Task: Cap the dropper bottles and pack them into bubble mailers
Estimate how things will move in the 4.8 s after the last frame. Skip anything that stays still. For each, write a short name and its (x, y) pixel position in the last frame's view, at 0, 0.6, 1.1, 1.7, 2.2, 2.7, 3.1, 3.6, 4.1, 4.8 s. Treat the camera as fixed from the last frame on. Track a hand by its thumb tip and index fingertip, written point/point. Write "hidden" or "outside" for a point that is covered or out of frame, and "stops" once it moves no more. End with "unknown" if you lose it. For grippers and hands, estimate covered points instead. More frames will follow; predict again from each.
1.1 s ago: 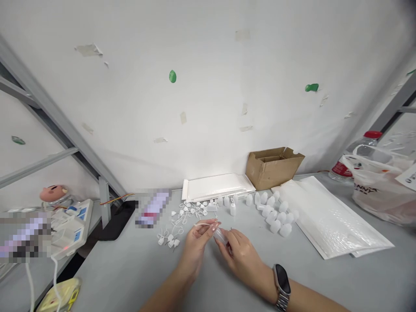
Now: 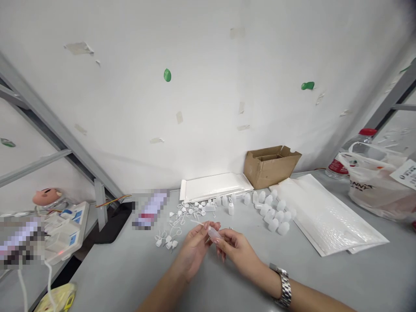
thin white tether strap: (197, 223) (197, 223) (199, 223) (199, 223) (199, 224) (199, 225) (220, 231) (193, 235) (194, 238) (194, 240)
left hand: (209, 224)/(213, 227) (210, 224)/(215, 230) (208, 224)/(213, 226) (204, 220)/(211, 224) (212, 228)/(217, 230) (210, 225)/(216, 230) (214, 228)/(219, 231) (209, 225)/(215, 219) (209, 225)/(215, 231) (207, 225)/(217, 220)
right hand: (212, 236)/(213, 246) (211, 238)/(212, 240) (214, 239)/(216, 243) (212, 242)/(215, 245) (218, 244)/(218, 245) (213, 237)/(214, 242) (215, 238)/(216, 253) (214, 239)/(215, 251) (211, 243)/(213, 246) (214, 240)/(216, 251)

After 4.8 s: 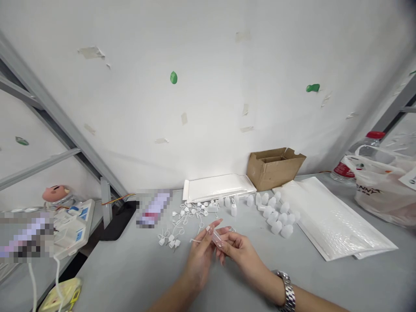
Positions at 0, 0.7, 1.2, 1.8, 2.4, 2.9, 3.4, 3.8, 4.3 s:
thin white tether strap: (197, 240) (213, 244) (227, 248) (228, 254) (211, 252) (223, 238) hidden hidden hidden
left hand: (210, 225)/(220, 220) (206, 223)/(219, 223) (223, 239)/(227, 229) (216, 232)/(226, 234) (205, 227)/(216, 222) (215, 230)/(223, 228) (215, 230)/(219, 229) (210, 224)/(217, 224) (212, 229)/(218, 224)
right hand: (217, 240)/(219, 251) (223, 237)/(215, 253) (224, 237)/(221, 255) (221, 237)/(219, 256) (220, 238)/(220, 250) (219, 242)/(220, 249) (222, 245)/(219, 240) stops

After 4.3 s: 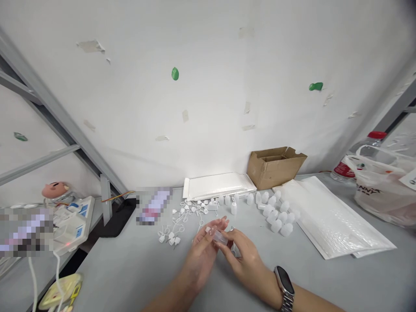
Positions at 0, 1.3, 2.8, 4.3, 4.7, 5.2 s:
thin white tether strap: hidden hidden (215, 244) (225, 227) (225, 227) (226, 240)
left hand: (213, 227)/(218, 222) (216, 230)/(226, 225) (212, 222)/(219, 224) (183, 210)/(183, 208) (183, 210)/(184, 209) (210, 230)/(210, 225)
right hand: (221, 244)/(218, 239) (218, 236)/(219, 246) (223, 232)/(219, 250) (218, 235)/(213, 241) (218, 236)/(213, 243) (220, 234)/(218, 229)

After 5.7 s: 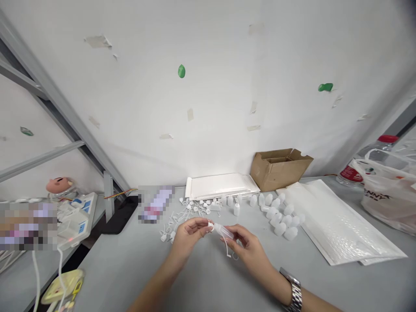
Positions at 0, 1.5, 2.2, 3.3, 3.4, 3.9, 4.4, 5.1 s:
thin white tether strap: (226, 244) (223, 224) hidden hidden hidden (216, 242) (221, 218) (211, 224)
white needle-tip cap: (211, 225) (213, 228) (214, 228) (211, 227) (211, 226) (211, 227) (212, 229) (220, 215)
left hand: (212, 227)/(211, 223) (212, 228)/(214, 226) (213, 227)/(213, 225) (210, 225)/(212, 223) (210, 225)/(211, 223) (211, 226)/(211, 224) (211, 227)/(212, 226) (201, 216)/(213, 218)
right hand: (223, 237)/(221, 234) (226, 227)/(221, 245) (223, 236)/(224, 238) (224, 230)/(221, 242) (222, 236)/(222, 240) (223, 237)/(222, 237) (219, 243)/(220, 243) (230, 222)/(227, 235)

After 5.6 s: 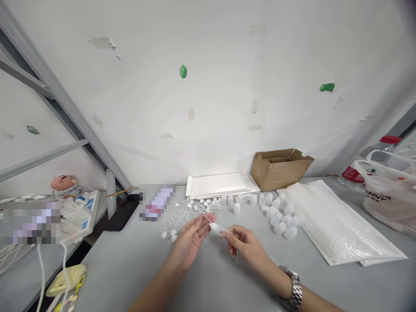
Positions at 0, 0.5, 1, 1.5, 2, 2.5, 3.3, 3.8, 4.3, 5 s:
translucent dropper bottle: (220, 230) (219, 230) (219, 231) (220, 232) (219, 230) (219, 234) (246, 208) stops
white needle-tip cap: (213, 225) (213, 226) (213, 226) (214, 228) (213, 226) (212, 227) (245, 202) stops
left hand: (202, 216)/(207, 215) (204, 218)/(208, 218) (206, 219)/(210, 220) (209, 222)/(213, 223) (207, 219)/(211, 221) (207, 221)/(209, 220) (191, 218)/(190, 217) (194, 219)/(193, 219) (195, 220)/(195, 220) (202, 212)/(202, 214)
right hand: (221, 230)/(225, 242) (222, 231)/(226, 244) (222, 232)/(227, 246) (221, 236)/(229, 250) (221, 232)/(223, 244) (220, 235)/(219, 245) (247, 212)/(250, 216) (256, 195)/(251, 191) (241, 196)/(239, 189) (248, 196)/(249, 192)

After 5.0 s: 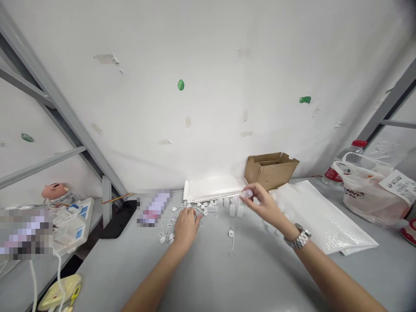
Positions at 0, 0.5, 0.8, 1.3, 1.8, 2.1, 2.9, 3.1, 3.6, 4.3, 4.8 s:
translucent dropper bottle: (247, 194) (223, 226) (222, 224) (221, 228) (221, 227) (222, 227) (222, 228) (220, 229) (222, 227) (221, 230) (222, 231)
thin white tether strap: hidden (197, 224) (208, 228) (207, 223) (210, 224) (211, 231) (205, 219) (207, 224) (212, 223) (212, 228) (215, 228)
left hand: (200, 215)/(199, 217) (201, 213)/(199, 218) (209, 219)/(208, 223) (210, 220)/(209, 220) (211, 219)/(216, 219) (211, 221)/(213, 218) (209, 219)/(209, 216) (210, 221)/(210, 219) (212, 222)/(215, 220) (213, 222)/(216, 223) (216, 224)/(221, 224)
right hand: (242, 196)/(243, 192) (225, 228)/(227, 225) (224, 224)/(226, 228) (222, 231)/(224, 231) (223, 232)/(223, 231) (224, 231)/(224, 232) (223, 230)/(225, 231) (222, 232)/(223, 233) (224, 230)/(224, 231) (222, 234)/(222, 232) (224, 238)/(219, 232)

